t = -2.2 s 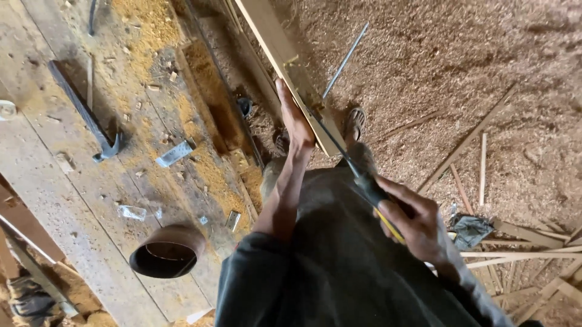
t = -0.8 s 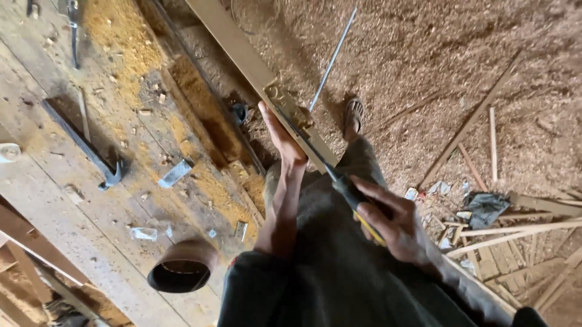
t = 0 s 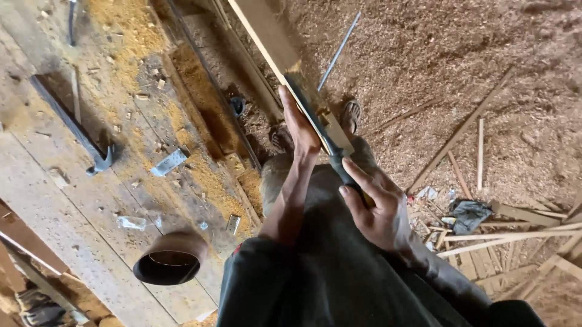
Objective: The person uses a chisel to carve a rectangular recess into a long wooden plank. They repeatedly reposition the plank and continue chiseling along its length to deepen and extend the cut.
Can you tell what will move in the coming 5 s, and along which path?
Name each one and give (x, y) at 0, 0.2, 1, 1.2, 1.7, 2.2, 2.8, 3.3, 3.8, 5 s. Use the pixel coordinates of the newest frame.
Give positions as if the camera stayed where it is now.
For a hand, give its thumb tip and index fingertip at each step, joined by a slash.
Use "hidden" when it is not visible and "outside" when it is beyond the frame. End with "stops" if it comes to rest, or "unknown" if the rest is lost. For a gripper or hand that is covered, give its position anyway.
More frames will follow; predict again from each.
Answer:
long wooden plank with recess: (286, 65) (295, 70) (287, 80) (284, 82) (282, 86) (275, 84) (277, 84) (264, 70) (270, 67) (276, 70)
chisel with black and yellow handle: (334, 154) (379, 143) (406, 157) (359, 195) (350, 198) (352, 202) (350, 201) (344, 187) (339, 166) (381, 196)
left hand: (286, 96)/(300, 86) (281, 96)/(280, 82) (279, 109)/(276, 89) (276, 115)/(271, 92) (270, 113)/(278, 93) (311, 118)/(270, 107) (295, 107)/(287, 90) (306, 114)/(285, 92) (296, 106)/(291, 98) (288, 103)/(295, 91)
right hand: (347, 190)/(347, 164) (383, 188)/(390, 158) (419, 207)/(420, 175) (389, 232)/(383, 200) (381, 236)/(372, 203) (377, 237)/(372, 207) (374, 229)/(369, 204) (365, 214)/(355, 186) (363, 200)/(358, 175) (418, 226)/(403, 198)

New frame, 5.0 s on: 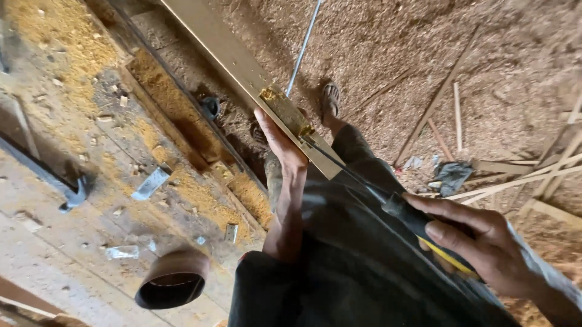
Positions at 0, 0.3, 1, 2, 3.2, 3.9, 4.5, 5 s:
long wooden plank with recess: (253, 80) (258, 81) (255, 80) (239, 76) (239, 70) (251, 74) (260, 71) (254, 62)
chisel with black and yellow handle: (387, 201) (399, 198) (398, 203) (336, 170) (365, 188) (346, 168) (367, 182) (350, 165)
left hand: (273, 116)/(277, 99) (264, 115)/(288, 102) (265, 120)/(277, 101) (264, 115)/(286, 101) (246, 97)/(265, 84) (283, 93)/(264, 81) (267, 88)/(264, 73) (280, 88)/(270, 75)
right hand: (430, 228)/(409, 199) (444, 224)/(423, 197) (445, 236)/(424, 206) (369, 202)/(353, 172) (390, 228)/(395, 193) (372, 214)/(369, 177) (385, 223)/(388, 191) (372, 204)/(374, 173)

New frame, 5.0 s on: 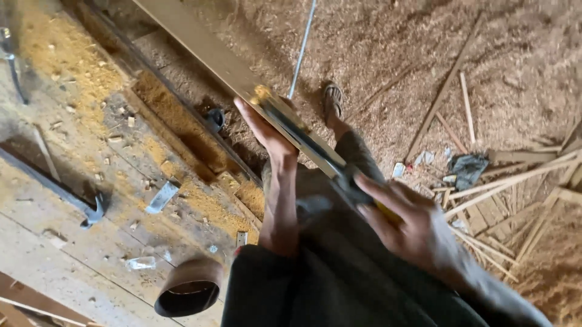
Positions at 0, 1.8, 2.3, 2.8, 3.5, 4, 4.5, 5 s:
long wooden plank with recess: (238, 79) (215, 64) (208, 55) (213, 61) (230, 75) (223, 71) (226, 72) (222, 67)
chisel with black and yellow handle: (338, 171) (377, 198) (358, 189) (346, 179) (362, 192) (360, 190) (352, 185) (348, 171)
left hand: (266, 101)/(255, 89) (252, 110)/(267, 100) (281, 101)/(251, 86) (290, 99)/(236, 86) (236, 99)/(252, 84) (240, 98)/(245, 77) (238, 100)/(254, 88) (232, 97)/(266, 85)
right hand: (363, 208)/(361, 177) (412, 249)/(405, 210) (384, 228)/(385, 195) (368, 218)/(369, 181) (382, 227)/(384, 195) (381, 224)/(383, 191) (375, 226)/(378, 193) (373, 215)/(373, 180)

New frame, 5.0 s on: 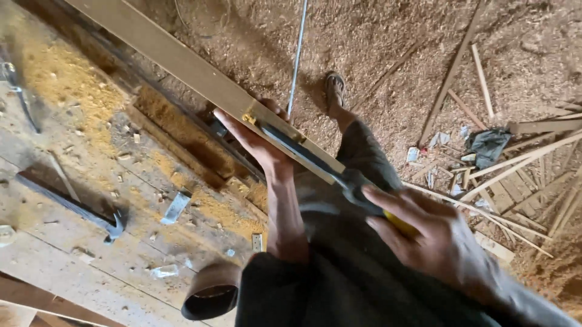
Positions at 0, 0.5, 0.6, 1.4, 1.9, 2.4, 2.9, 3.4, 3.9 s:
long wooden plank with recess: (206, 84) (207, 89) (216, 94) (232, 96) (236, 90) (223, 81) (200, 77) (196, 82) (195, 89)
chisel with black and yellow handle: (342, 180) (332, 180) (342, 186) (348, 184) (343, 180) (343, 172) (342, 188) (343, 190) (360, 206)
left hand: (220, 112)/(254, 96) (225, 118)/(247, 96) (235, 117)/(234, 105) (275, 122)/(223, 114) (242, 120)/(225, 102) (271, 110)/(226, 111) (245, 112)/(230, 100) (233, 119)/(224, 97) (282, 131)/(231, 121)
right hand: (371, 223)/(367, 188) (367, 215)/(355, 180) (373, 231)/(371, 196) (375, 221)/(374, 195) (368, 220)/(368, 190) (368, 211)/(367, 184) (366, 225)/(365, 195) (368, 227)/(366, 192) (407, 232)/(383, 202)

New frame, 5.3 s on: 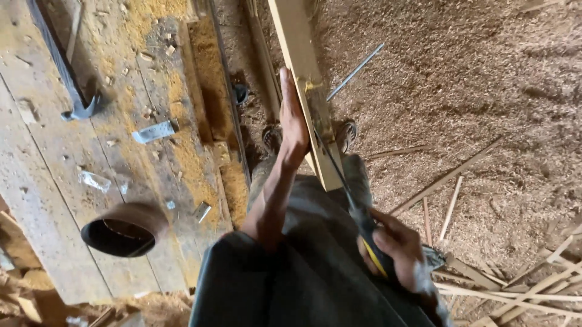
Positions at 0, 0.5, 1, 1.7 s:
chisel with black and yellow handle: (354, 202) (353, 205) (355, 193) (351, 175)
left hand: (286, 98)/(283, 71) (283, 87)/(281, 64) (297, 93)/(288, 60) (303, 111)/(288, 63)
right hand: (378, 238)/(361, 206) (378, 236)/(364, 207) (378, 227)/(361, 198) (370, 211)/(355, 181)

